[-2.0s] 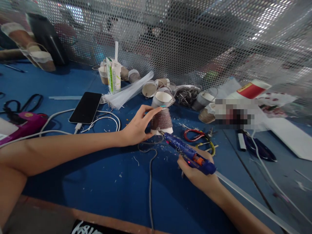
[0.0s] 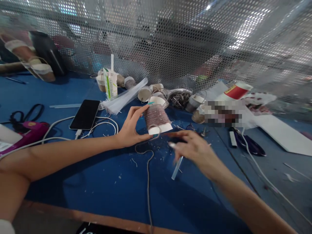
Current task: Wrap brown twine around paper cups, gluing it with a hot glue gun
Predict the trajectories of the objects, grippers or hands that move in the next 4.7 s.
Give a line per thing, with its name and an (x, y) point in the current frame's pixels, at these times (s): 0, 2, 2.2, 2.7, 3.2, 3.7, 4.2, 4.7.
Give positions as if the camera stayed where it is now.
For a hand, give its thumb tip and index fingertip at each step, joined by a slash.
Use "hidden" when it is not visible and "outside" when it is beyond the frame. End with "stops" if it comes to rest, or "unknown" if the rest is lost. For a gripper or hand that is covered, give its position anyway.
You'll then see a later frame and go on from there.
twine-wrapped paper cup: (158, 120) (155, 125) stops
brown twine strand: (149, 159) (169, 154) (172, 151) (181, 141) (171, 153) stops
left hand: (153, 134)/(151, 105) (145, 134)/(158, 112) (147, 135)/(158, 113) (150, 135)/(155, 113) (149, 135)/(150, 112) (150, 137)/(150, 113) (146, 135)/(156, 112) (151, 135)/(156, 111)
right hand: (173, 143)/(176, 136) (181, 149)/(179, 153) (178, 142)/(178, 151) (196, 129)/(197, 137) (200, 140)/(187, 139) (196, 135)/(188, 143) (179, 150)/(176, 153) (190, 142)/(183, 151)

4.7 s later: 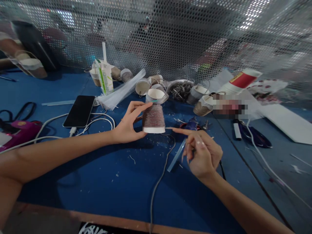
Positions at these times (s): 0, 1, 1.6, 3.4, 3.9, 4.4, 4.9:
twine-wrapped paper cup: (154, 119) (158, 131) (147, 108) (154, 119) (154, 119) (154, 118) (152, 116)
blue hot glue gun: (193, 126) (193, 126) (193, 126) (198, 145) (202, 146) (207, 145) (210, 143)
brown twine strand: (171, 148) (165, 165) (165, 147) (166, 154) stops
left hand: (149, 130)/(154, 104) (152, 140)/(161, 112) (149, 124)/(136, 98) (149, 132)/(150, 108) (150, 131)/(149, 108) (149, 131)/(146, 106) (150, 131)/(144, 104)
right hand: (191, 136)/(184, 146) (163, 143)/(177, 118) (198, 128)/(204, 118) (177, 146)/(187, 155) (180, 146)/(190, 156) (183, 147)/(196, 159) (187, 145)/(198, 161)

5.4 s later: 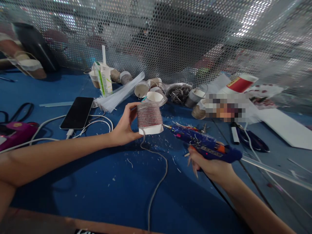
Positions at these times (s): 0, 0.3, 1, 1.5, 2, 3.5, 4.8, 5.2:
twine-wrapped paper cup: (150, 118) (150, 118) (150, 118) (151, 117) (148, 113) (154, 126) stops
blue hot glue gun: (207, 144) (207, 143) (200, 141) (193, 138) (188, 134) stops
brown twine strand: (164, 157) (164, 157) (164, 157) (164, 157) (158, 147) (172, 164) (171, 172) (171, 172)
left hand: (149, 134)/(141, 107) (149, 135)/(141, 106) (148, 137)/(142, 106) (149, 135)/(142, 104) (148, 132)/(139, 103) (150, 142)/(151, 113) (150, 140)/(151, 111) (150, 143)/(151, 111)
right hand: (186, 149)/(196, 163) (187, 150)/(198, 166) (186, 149)/(193, 158) (194, 142)/(201, 133) (157, 156)/(175, 158) (197, 131)/(197, 150) unknown

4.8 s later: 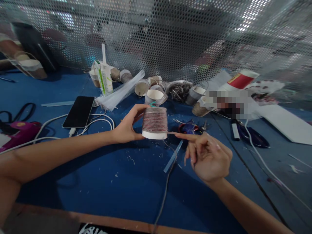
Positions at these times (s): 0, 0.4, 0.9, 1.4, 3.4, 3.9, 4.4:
twine-wrapped paper cup: (155, 124) (156, 125) (155, 125) (157, 134) (157, 124) (153, 124) (157, 125)
brown twine strand: (173, 161) (173, 161) (173, 161) (171, 174) (144, 159) stops
left hand: (152, 137)/(151, 109) (151, 140)/(152, 109) (151, 144)/(150, 109) (151, 151)/(159, 114) (150, 136)/(151, 110) (149, 135)/(153, 110) (150, 140)/(150, 110)

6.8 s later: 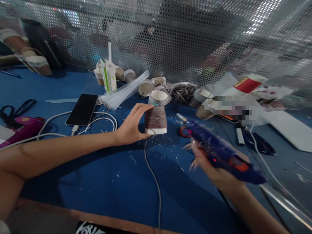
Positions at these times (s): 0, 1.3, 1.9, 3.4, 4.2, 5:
twine-wrapped paper cup: (156, 120) (156, 120) (155, 116) (155, 113) (159, 120) (160, 127)
blue hot glue gun: (222, 152) (198, 156) (205, 152) (198, 138) stops
brown twine strand: (147, 161) (147, 161) (147, 161) (147, 161) (189, 126) (184, 141)
left hand: (150, 131)/(155, 107) (151, 130)/(154, 106) (151, 128)/(149, 103) (154, 131)/(144, 100) (154, 134)/(152, 107) (155, 138)/(155, 113)
right hand: (190, 145)/(192, 146) (186, 153)/(195, 163) (191, 151)/(198, 162) (167, 149)/(180, 150) (205, 119)/(224, 128) (235, 111)/(253, 104)

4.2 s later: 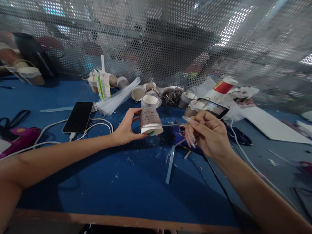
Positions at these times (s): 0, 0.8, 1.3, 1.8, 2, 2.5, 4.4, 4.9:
twine-wrapped paper cup: (151, 122) (152, 128) (153, 128) (152, 125) (152, 127) (151, 127) (154, 132) (156, 142)
brown twine strand: (175, 125) (174, 139) stops
left hand: (147, 135)/(144, 110) (148, 138)/(147, 115) (148, 140)/(147, 115) (147, 138)/(148, 114) (147, 139)/(149, 114) (148, 140)/(151, 116) (148, 148)/(147, 116) (148, 160)/(157, 121)
right hand: (187, 118)/(203, 125) (216, 110)/(229, 102) (245, 93)/(233, 96) (211, 133)/(193, 140) (184, 151)/(172, 157) (185, 143)/(175, 155) (181, 145)/(188, 130) (161, 150)/(167, 128)

